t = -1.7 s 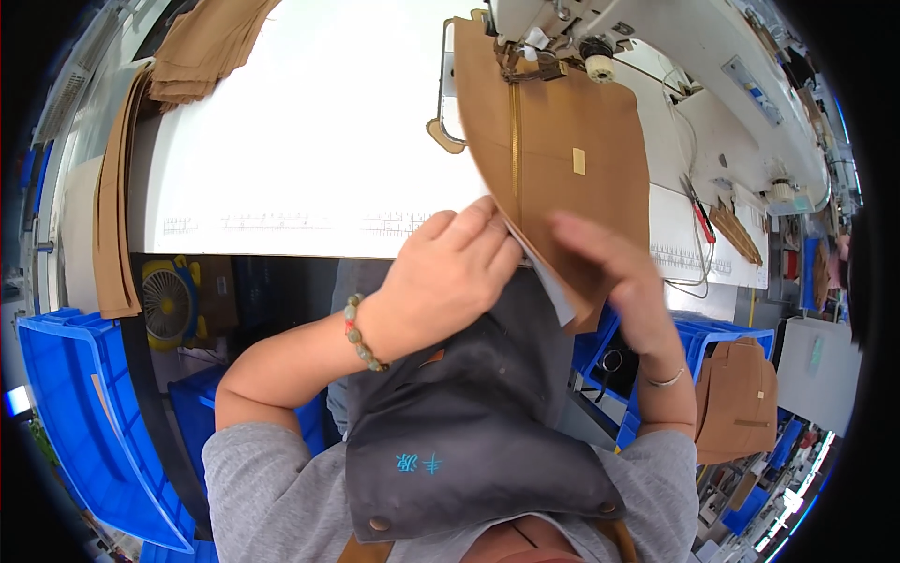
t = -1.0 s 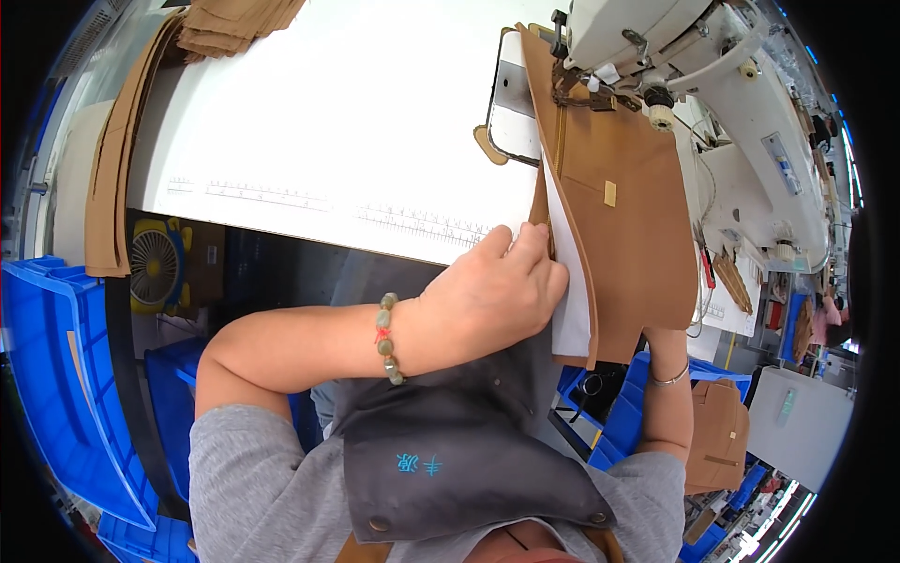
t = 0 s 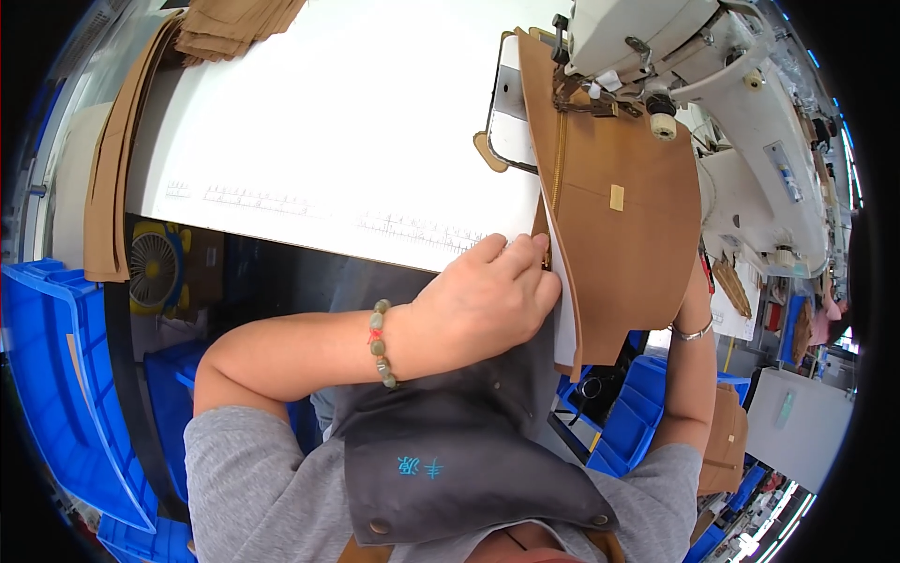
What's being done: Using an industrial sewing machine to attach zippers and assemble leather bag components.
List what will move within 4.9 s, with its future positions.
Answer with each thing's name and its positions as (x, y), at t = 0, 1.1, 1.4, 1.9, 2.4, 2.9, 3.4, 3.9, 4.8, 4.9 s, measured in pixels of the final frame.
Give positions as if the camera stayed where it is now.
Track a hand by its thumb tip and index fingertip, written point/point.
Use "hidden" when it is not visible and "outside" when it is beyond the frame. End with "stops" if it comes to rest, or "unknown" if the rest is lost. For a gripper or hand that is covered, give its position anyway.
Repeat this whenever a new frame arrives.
brown leather panel with gold zipper: (610, 200) (603, 210) (588, 221) (572, 216) (574, 212) (571, 212) (565, 210) (575, 193) (575, 170) (575, 170)
left hand: (521, 292)/(523, 284) (509, 291)/(525, 270) (486, 306)/(516, 276) (453, 301)/(482, 277) (499, 246)/(520, 194) (506, 271)/(529, 178) (509, 280)/(536, 182) (512, 247)/(540, 154) (530, 200)/(545, 114) (530, 199)/(545, 114)
right hand: (646, 202)/(634, 187) (617, 288)/(625, 260) (676, 267)/(676, 260) (525, 307)/(525, 258) (530, 300)/(534, 258) (524, 273)/(554, 197) (530, 285)/(559, 197) (532, 254)/(563, 166) (539, 208)/(566, 130) (539, 208)/(565, 131)

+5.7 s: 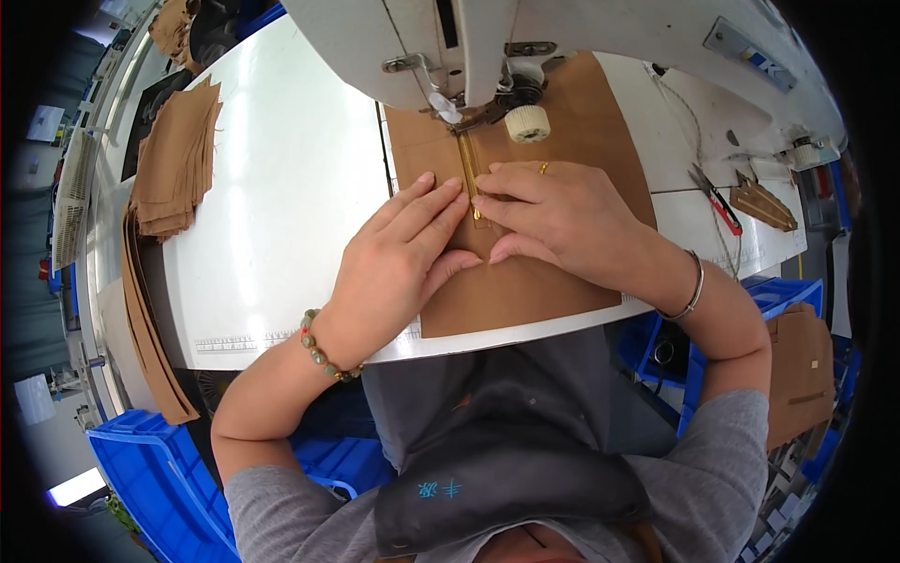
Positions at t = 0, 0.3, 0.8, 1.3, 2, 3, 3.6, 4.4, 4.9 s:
brown leather panel with gold zipper: (515, 176) (513, 173) (512, 150) (509, 146) (510, 134) (505, 142) (505, 139) stops
left hand: (463, 257)/(462, 199) (466, 262)/(464, 196) (465, 215)/(455, 151) (404, 178)/(424, 154) (446, 191)/(447, 174) (394, 173)/(383, 143) (470, 243)/(463, 169) (470, 239)/(461, 170) (470, 215)/(457, 150)
right hand: (500, 261)/(490, 209) (500, 258)/(487, 200) (491, 214)/(481, 157) (488, 280)/(475, 233) (511, 180)/(535, 187) (479, 216)/(475, 177) (491, 218)/(487, 185) (491, 190)/(490, 156) (485, 191)/(482, 152)

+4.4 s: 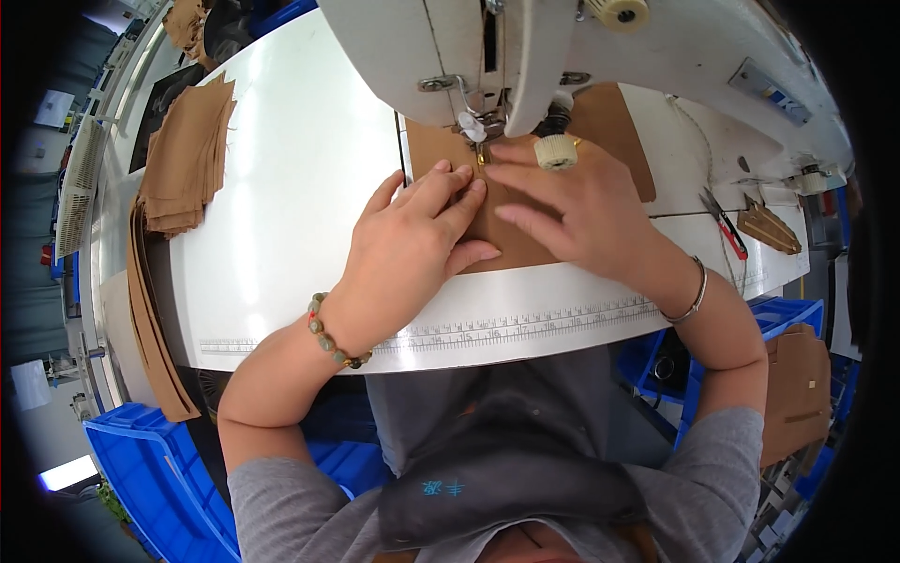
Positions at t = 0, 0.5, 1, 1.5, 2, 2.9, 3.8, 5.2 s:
brown leather panel with gold zipper: (520, 148) (519, 151) (519, 147) (522, 144) (522, 135) (570, 191) (547, 211) (559, 198)
left hand: (483, 254)/(478, 185) (484, 230)/(474, 164) (482, 225)/(473, 162) (482, 222)/(473, 160) (485, 219)/(469, 160) (477, 249)/(459, 166) (485, 248)/(467, 163) (485, 235)/(458, 155)
right hand: (507, 207)/(507, 173) (500, 207)/(499, 168) (499, 200)/(505, 174) (498, 201)/(502, 172) (501, 197)/(504, 166) (510, 284)/(510, 249) (508, 191)/(509, 176) (511, 179)/(508, 170)

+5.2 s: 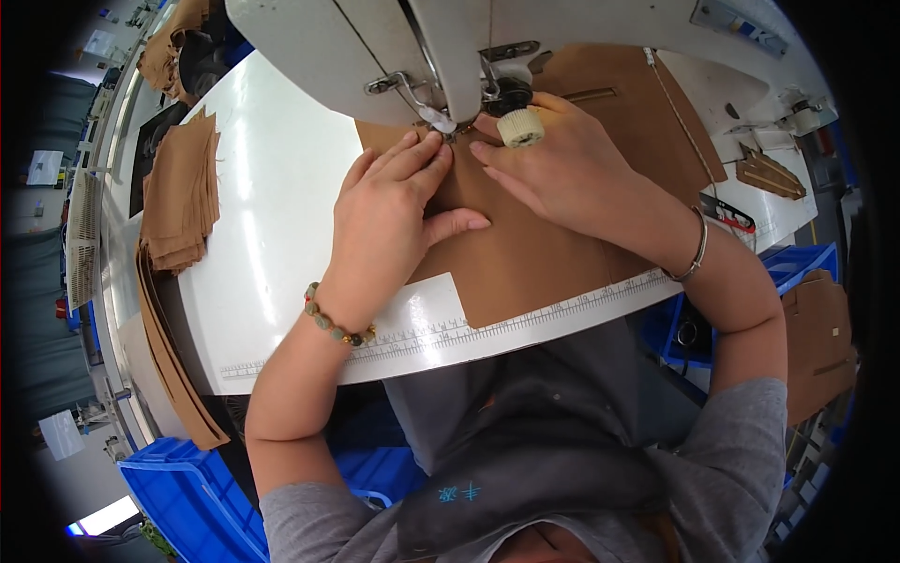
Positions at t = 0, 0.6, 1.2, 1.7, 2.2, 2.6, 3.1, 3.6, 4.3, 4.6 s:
brown leather panel with gold zipper: (548, 176) (550, 163) (551, 165) (555, 155) (577, 149) (576, 149) (558, 151) (563, 287) (547, 283) (547, 281)
red-handled thread snips: (727, 214) (727, 214) (727, 214) (727, 214) (727, 214) (727, 214) (713, 208) (807, 220) (514, 182) (488, 176)
left hand: (480, 225)/(441, 150) (478, 219)/(441, 143) (479, 223)/(440, 147) (469, 211)/(441, 143) (439, 191)/(436, 146) (451, 200)/(448, 146) (480, 215)/(458, 157) (499, 377)/(494, 310) (508, 369)/(501, 318) (504, 385)/(501, 340)
right hand: (496, 165)/(493, 156) (548, 63)/(542, 64) (520, 143)/(569, 128) (488, 234)/(502, 211) (269, 266)/(345, 34) (341, 324)/(331, 259) (721, 219)/(725, 198) (812, 204)/(807, 185) (538, 196)/(535, 179) (517, 185)/(508, 168)

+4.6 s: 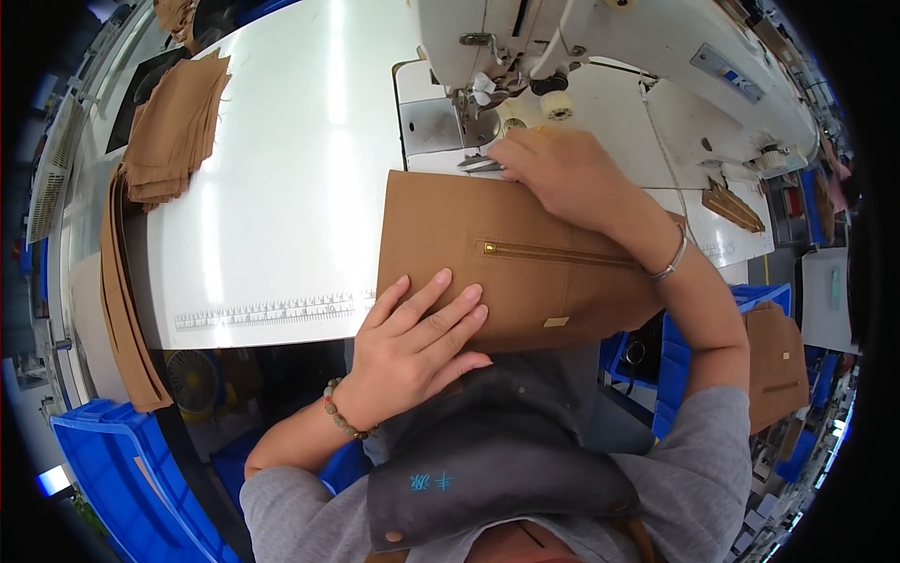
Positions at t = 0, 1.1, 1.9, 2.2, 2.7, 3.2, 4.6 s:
brown leather panel with gold zipper: (527, 265) (522, 272) (801, 327) (760, 375) (768, 366) stops
red-handled thread snips: (487, 163) (695, 195) stops
brown zipper strip: hidden hidden hidden hidden (728, 200) (610, 269) (574, 266)
left hand: (477, 361)/(482, 312) (453, 328)/(459, 313) (314, 279)/(272, 243) (293, 263)/(268, 230) (307, 265)/(285, 232) (354, 279)/(342, 239) (308, 254)/(334, 236)
right hand: (513, 175)/(508, 158) (517, 202)/(535, 169) (826, 375)/(818, 383) (786, 352)/(792, 354) (764, 223)/(761, 204) (607, 235)/(600, 225) (565, 227)/(548, 201)

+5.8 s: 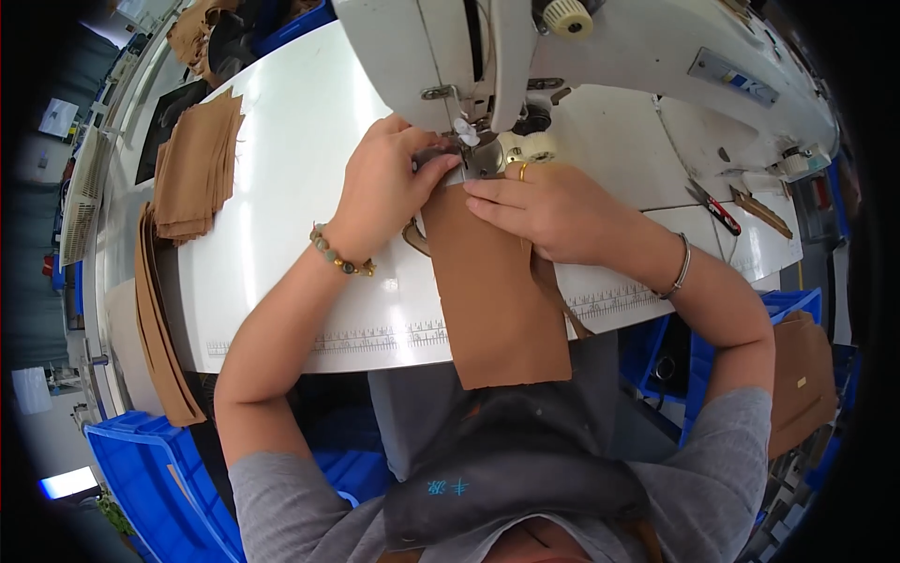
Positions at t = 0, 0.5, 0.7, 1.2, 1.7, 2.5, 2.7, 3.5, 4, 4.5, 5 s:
brown zipper strip: (551, 289) (537, 302) (534, 300) (543, 298) (550, 294) (550, 291) (551, 292) (568, 270) (549, 270) (541, 257) (535, 244)
brown fabric lining piece: (492, 284) (483, 293) (483, 293) (488, 290) (494, 287) (493, 282) (495, 280) (507, 271) (513, 276) (515, 271) (512, 261)
left hand: (438, 160)/(433, 149) (403, 153)/(406, 149) (392, 159)/(406, 152) (423, 153)/(417, 131) (419, 126)/(423, 114) (418, 268)/(443, 248) (435, 279)/(440, 260) (450, 253)/(462, 196) (467, 254)/(473, 193) (472, 251)/(469, 184) (472, 231)/(464, 165)
right hand: (518, 220)/(477, 205) (501, 236)/(476, 211) (502, 234)/(478, 209) (506, 234)/(483, 210) (513, 231)/(488, 207) (512, 227)/(490, 200) (513, 228)/(492, 201) (536, 172)/(509, 155) (530, 217)/(500, 199) (521, 209)/(503, 184) (513, 188)/(507, 178)

